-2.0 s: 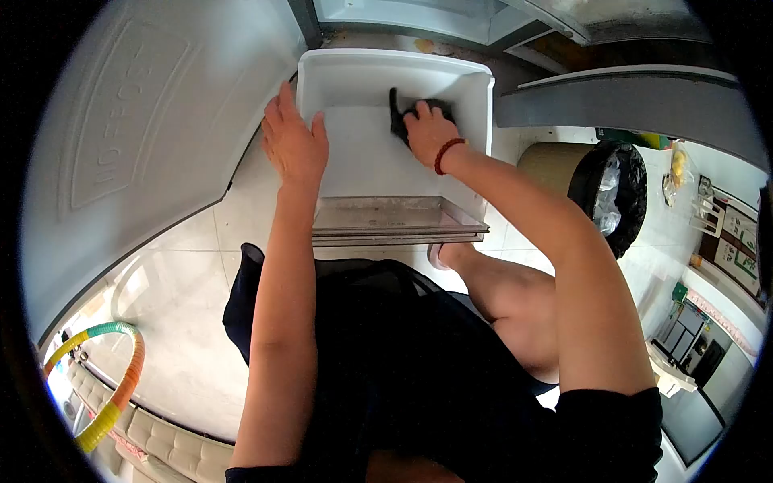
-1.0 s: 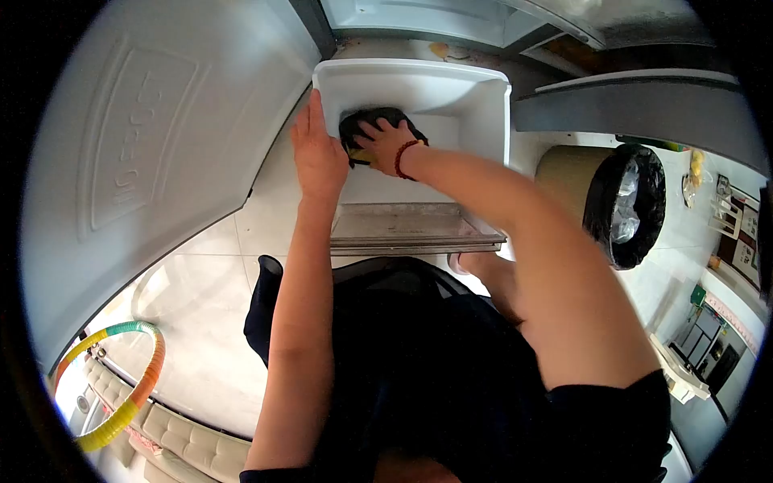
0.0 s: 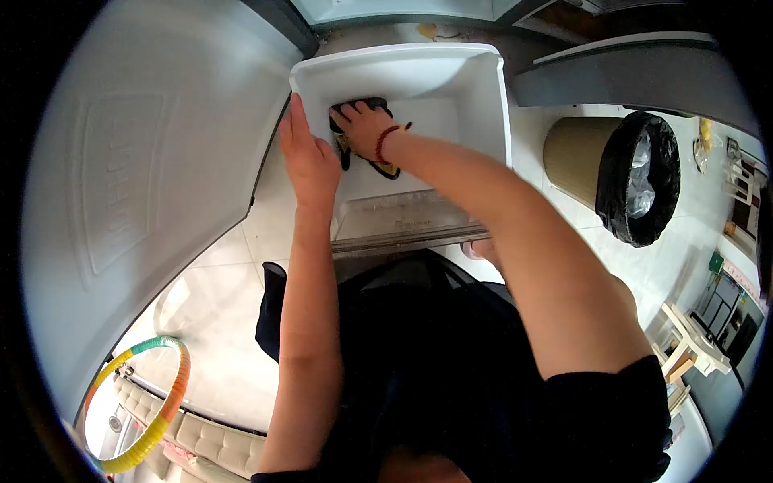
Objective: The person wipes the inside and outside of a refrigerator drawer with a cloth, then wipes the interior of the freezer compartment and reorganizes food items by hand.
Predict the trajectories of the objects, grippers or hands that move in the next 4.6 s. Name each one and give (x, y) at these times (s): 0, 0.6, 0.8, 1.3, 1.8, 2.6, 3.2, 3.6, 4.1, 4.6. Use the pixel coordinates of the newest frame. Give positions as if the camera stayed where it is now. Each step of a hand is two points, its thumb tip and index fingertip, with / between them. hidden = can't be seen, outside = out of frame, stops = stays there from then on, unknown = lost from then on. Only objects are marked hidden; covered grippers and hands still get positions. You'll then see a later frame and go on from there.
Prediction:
gray and yellow cleaning cloth: (362, 130) (360, 131) (380, 193) (351, 152) (333, 131) (312, 80) (418, 81) (480, 188) (465, 182) (477, 172)
left hand: (311, 141)/(296, 96) (312, 142)/(295, 97) (311, 144)/(296, 100) (305, 134)/(296, 108) (300, 133)/(304, 111) stops
right hand: (353, 136)/(334, 112) (368, 138)/(364, 135) (389, 178)/(385, 175) (355, 131)/(345, 120) (327, 107)/(318, 88) (332, 80)/(311, 68) (445, 71)/(423, 59) (495, 227)/(479, 213) (503, 212)/(502, 209) (512, 216)/(507, 215)

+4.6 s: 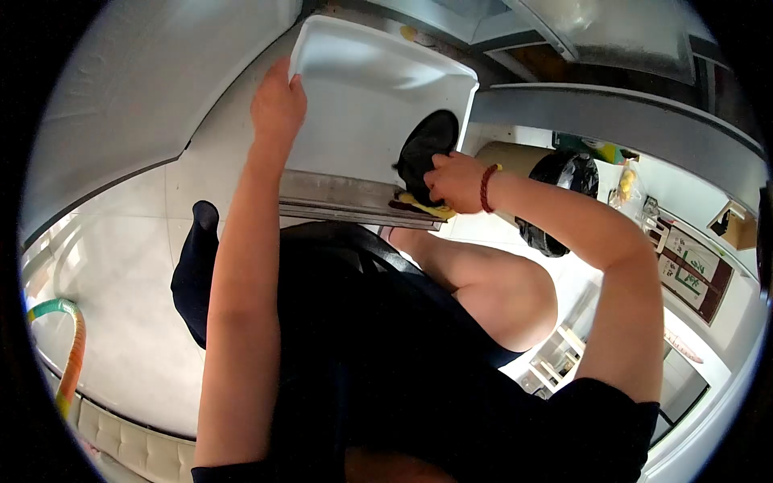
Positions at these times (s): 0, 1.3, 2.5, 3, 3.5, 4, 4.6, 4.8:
gray and yellow cleaning cloth: (426, 159) (401, 123) (338, 139) (336, 138) (330, 134) (317, 109) (314, 85) (307, 110)
left hand: (295, 75)/(287, 59) (297, 80)/(289, 66) (299, 78)/(291, 62) (304, 76)/(294, 64) stops
right hand: (450, 204)/(444, 203) (420, 132)/(418, 119) (336, 138)/(330, 121) (332, 137)/(332, 133) (331, 141)/(332, 133) (314, 105)/(317, 99) (314, 78)/(321, 54) (299, 113)/(303, 98)

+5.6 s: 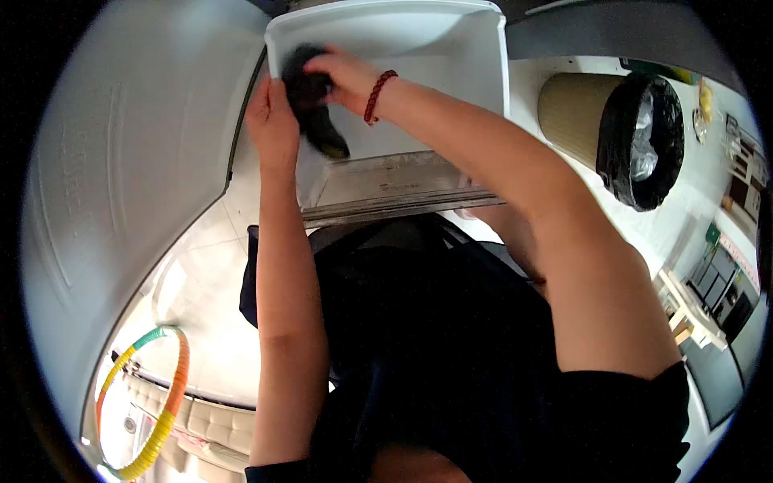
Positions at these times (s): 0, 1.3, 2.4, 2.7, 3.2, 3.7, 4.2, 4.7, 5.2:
white plastic fridge drawer with clear front: (393, 109) (403, 107) (393, 118) (394, 114) (391, 99) (375, 99) (398, 104) (409, 89) (429, 95)
gray and yellow cleaning cloth: (312, 99) (427, 91) (461, 104) (466, 141) (427, 166) (530, 141) (614, 121) (504, 194) (491, 129)
left hand: (278, 78)/(286, 73) (281, 80)/(285, 78) (445, 207)/(421, 199) (447, 206)/(422, 196) (447, 197)/(420, 193) (448, 180)/(415, 178) (500, 157)/(493, 152) (496, 124)/(499, 128) (524, 145)/(509, 127)
right hand: (298, 72)/(293, 67) (438, 134)/(440, 133) (507, 112)/(505, 109) (511, 136)/(509, 131) (457, 182)/(479, 175) (563, 160)/(573, 125) (632, 130)/(632, 100) (471, 238)/(479, 222) (526, 124)/(523, 115)

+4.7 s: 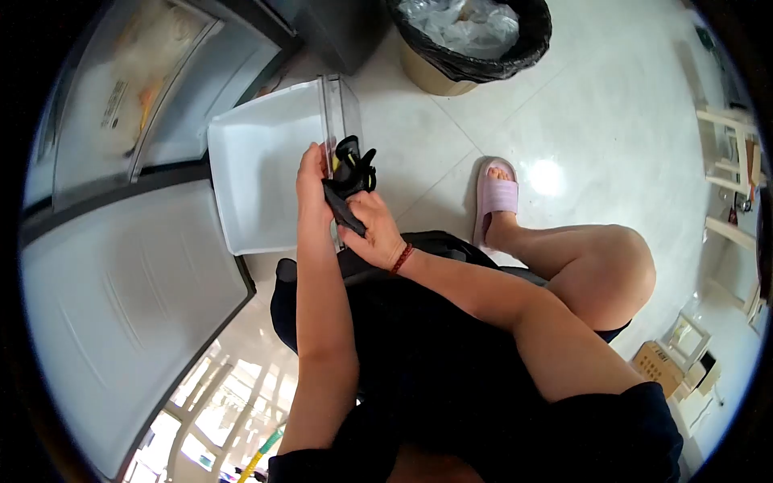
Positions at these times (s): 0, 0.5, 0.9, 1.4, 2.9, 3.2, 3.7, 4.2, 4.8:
gray and yellow cleaning cloth: (348, 181) (359, 139) (355, 117) (342, 126) (313, 128) (357, 167) (328, 174) (314, 220) (321, 262)
left hand: (314, 145)/(332, 141) (343, 136)/(341, 132) (335, 142)/(331, 134) (327, 143)/(323, 135) (306, 154)/(290, 135) (346, 164)/(361, 154) (329, 215)/(342, 207) (325, 290)/(308, 258) (329, 308)/(335, 306)
right hand: (346, 229)/(346, 214) (384, 109)/(379, 105) (351, 133)/(353, 110) (343, 136)/(343, 116) (300, 121)/(298, 122) (336, 142)/(332, 132) (314, 55)/(313, 47) (340, 76)/(326, 72) (356, 204)/(332, 199)

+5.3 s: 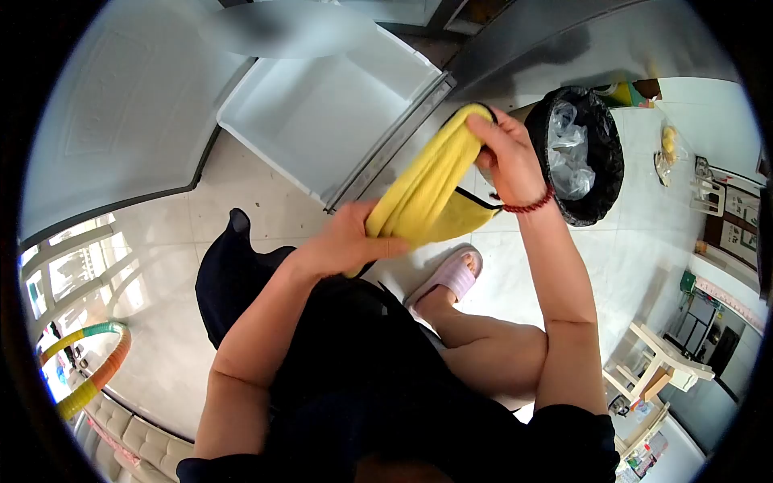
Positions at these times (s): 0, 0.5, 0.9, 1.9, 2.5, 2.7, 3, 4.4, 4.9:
white plastic fridge drawer with clear front: (331, 111) (331, 111) (331, 111) (334, 96) (337, 91) (341, 95) (341, 98) (327, 105) (327, 102)
gray and yellow cleaning cloth: (432, 187) (410, 134) (427, 114) (439, 109) (441, 115) (418, 129) (377, 186) (386, 154) (362, 203)
left hand: (401, 248)/(404, 214) (393, 165)/(395, 137) (369, 205)/(362, 153) (365, 196)/(364, 161) (364, 197)/(363, 161) (365, 195)/(364, 157) (368, 207)/(365, 148) (331, 214)/(331, 202) (340, 213)/(332, 199)
right hand: (472, 119)/(461, 119) (430, 117)/(437, 104) (435, 115)/(452, 101) (456, 106)/(461, 110) (454, 108)/(460, 113) (415, 154)/(420, 156) (363, 210)/(372, 215) (387, 171)/(391, 170) (361, 199)/(367, 200)

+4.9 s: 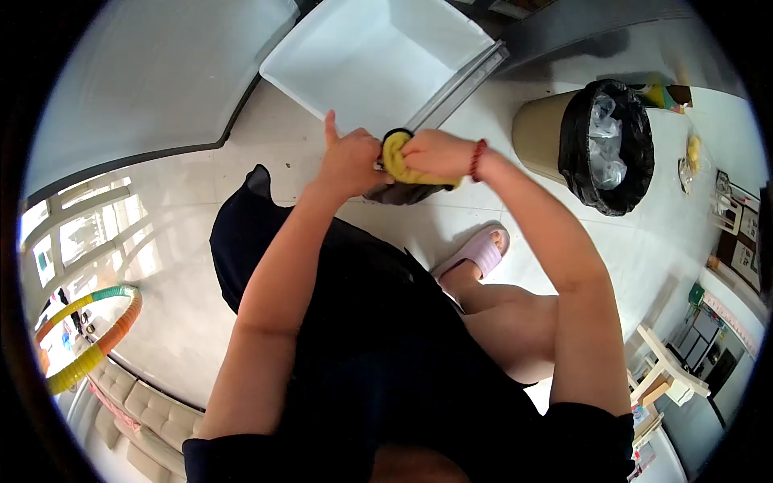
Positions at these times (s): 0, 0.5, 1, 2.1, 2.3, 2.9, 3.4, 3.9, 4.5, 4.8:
white plastic fridge drawer with clear front: (379, 63) (382, 66) (443, 58) (419, 61) (419, 60) (418, 62) (408, 54) (394, 51) (378, 51) (377, 51)
gray and yellow cleaning cloth: (408, 167) (413, 170) (336, 95) (457, 80) (478, 61) (396, 116) (369, 122) (366, 103) (336, 157) (307, 104)
left hand: (382, 176)/(375, 161) (388, 175)/(385, 159) (323, 69)/(337, 55) (464, 54)/(470, 75) (477, 39)/(488, 59) (421, 91)/(423, 108) (408, 107)/(393, 121) (376, 61)/(362, 91) (287, 109)/(298, 118) (299, 72)/(306, 84)
right hand: (409, 162)/(412, 164) (419, 177)/(409, 181) (452, 38)/(441, 33) (446, 116)/(448, 104) (451, 113)/(450, 104) (446, 109)/(442, 105) (435, 99)/(431, 94) (429, 96)/(427, 89) (425, 96)/(425, 88) (421, 100)/(423, 89)

